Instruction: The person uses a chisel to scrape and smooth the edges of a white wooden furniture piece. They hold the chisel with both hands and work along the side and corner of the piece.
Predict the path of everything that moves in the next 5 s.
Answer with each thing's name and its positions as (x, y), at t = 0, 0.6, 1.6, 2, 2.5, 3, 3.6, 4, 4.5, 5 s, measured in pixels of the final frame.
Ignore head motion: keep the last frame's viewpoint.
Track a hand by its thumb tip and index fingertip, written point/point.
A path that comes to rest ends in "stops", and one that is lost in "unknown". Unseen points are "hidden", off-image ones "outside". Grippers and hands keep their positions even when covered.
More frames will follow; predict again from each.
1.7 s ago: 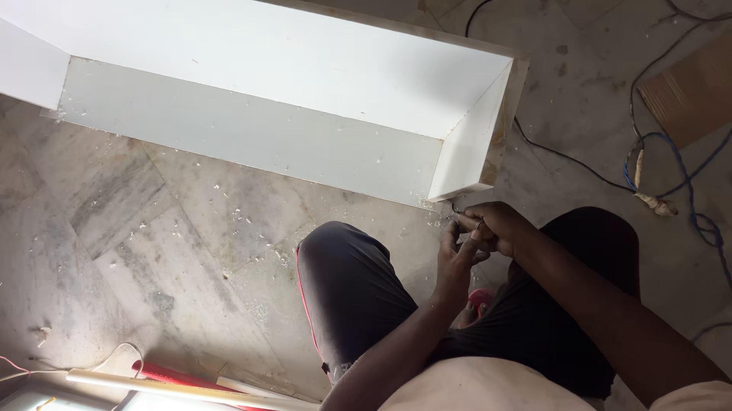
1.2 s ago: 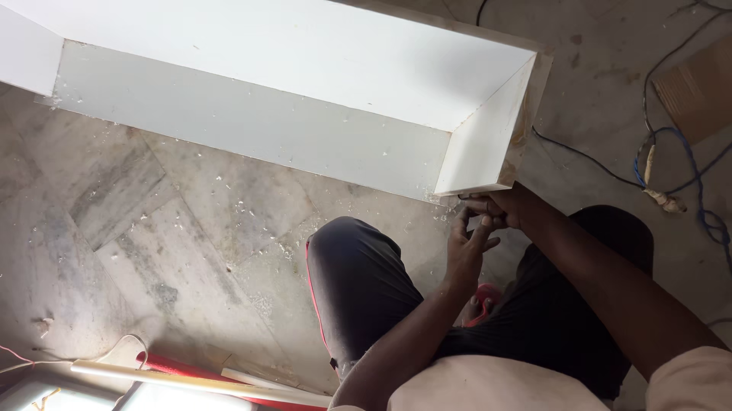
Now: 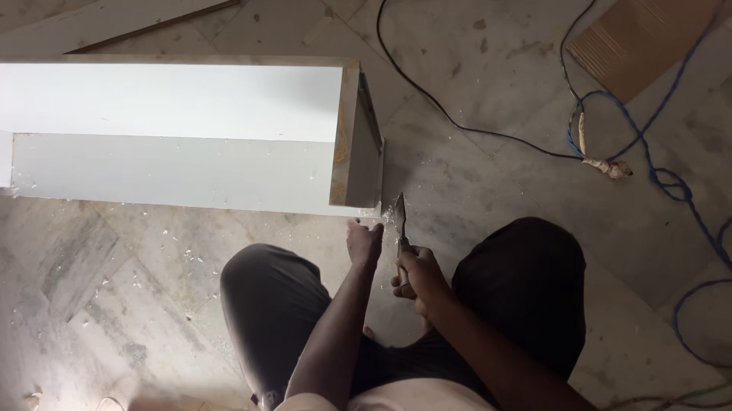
wooden-handled chisel: (404, 244) (412, 247) (395, 257) (397, 253) (401, 253) (397, 249) (396, 235) (399, 236) (400, 227) (415, 250)
left hand: (381, 225)/(359, 219) (365, 209)/(360, 209) (396, 253)/(405, 265) (398, 247)/(407, 259) (400, 243)/(411, 257) (397, 238)/(408, 252) (397, 228)/(408, 239) (397, 225)/(408, 235) (396, 216)/(401, 225) (410, 244)/(414, 244)
right hand: (398, 256)/(400, 253) (410, 275)/(414, 260) (400, 287)/(396, 262) (404, 276)/(400, 255) (406, 268)/(394, 255) (401, 262)/(389, 257) (399, 248)/(390, 250) (399, 243)/(389, 246) (400, 223)/(403, 229) (413, 258)/(408, 262)

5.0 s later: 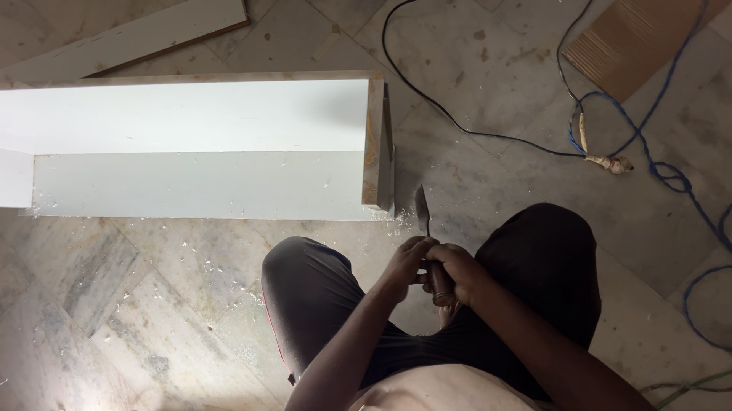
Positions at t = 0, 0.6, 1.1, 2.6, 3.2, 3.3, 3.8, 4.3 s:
wooden-handled chisel: (431, 244) (427, 244) (430, 236) (421, 238) (431, 248) (428, 259) (416, 301) (403, 312)
left hand: (426, 238)/(429, 240) (391, 204)/(381, 207) (393, 200)/(379, 207) (385, 183)/(368, 195) (368, 173)/(365, 185) (365, 171)/(364, 179) (351, 102)/(343, 85) (345, 99)/(340, 91)
right hand: (430, 251)/(425, 256) (419, 257)/(416, 249) (422, 253)/(423, 242) (416, 242)/(416, 199) (426, 246)/(415, 211) (421, 257)/(410, 218) (403, 285)/(400, 237) (399, 296)/(394, 253)

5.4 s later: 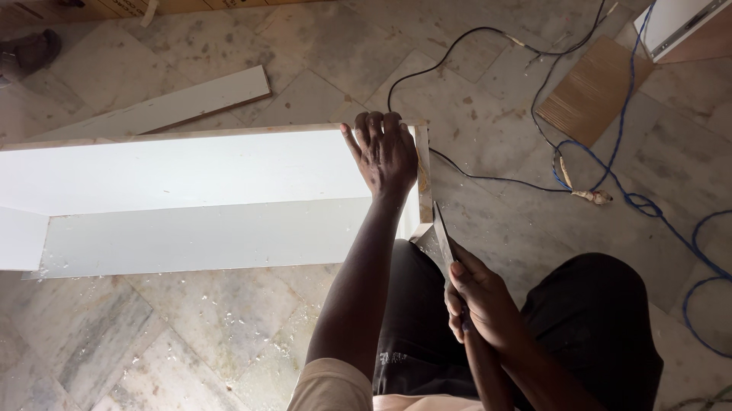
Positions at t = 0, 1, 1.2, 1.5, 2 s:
wooden-handled chisel: (462, 299) (466, 257) (465, 238) (465, 241) (502, 248)
right hand: (453, 264)/(440, 244) (453, 210)/(437, 197) (454, 195)/(437, 185) (454, 199)/(437, 185) (487, 225)/(474, 221)

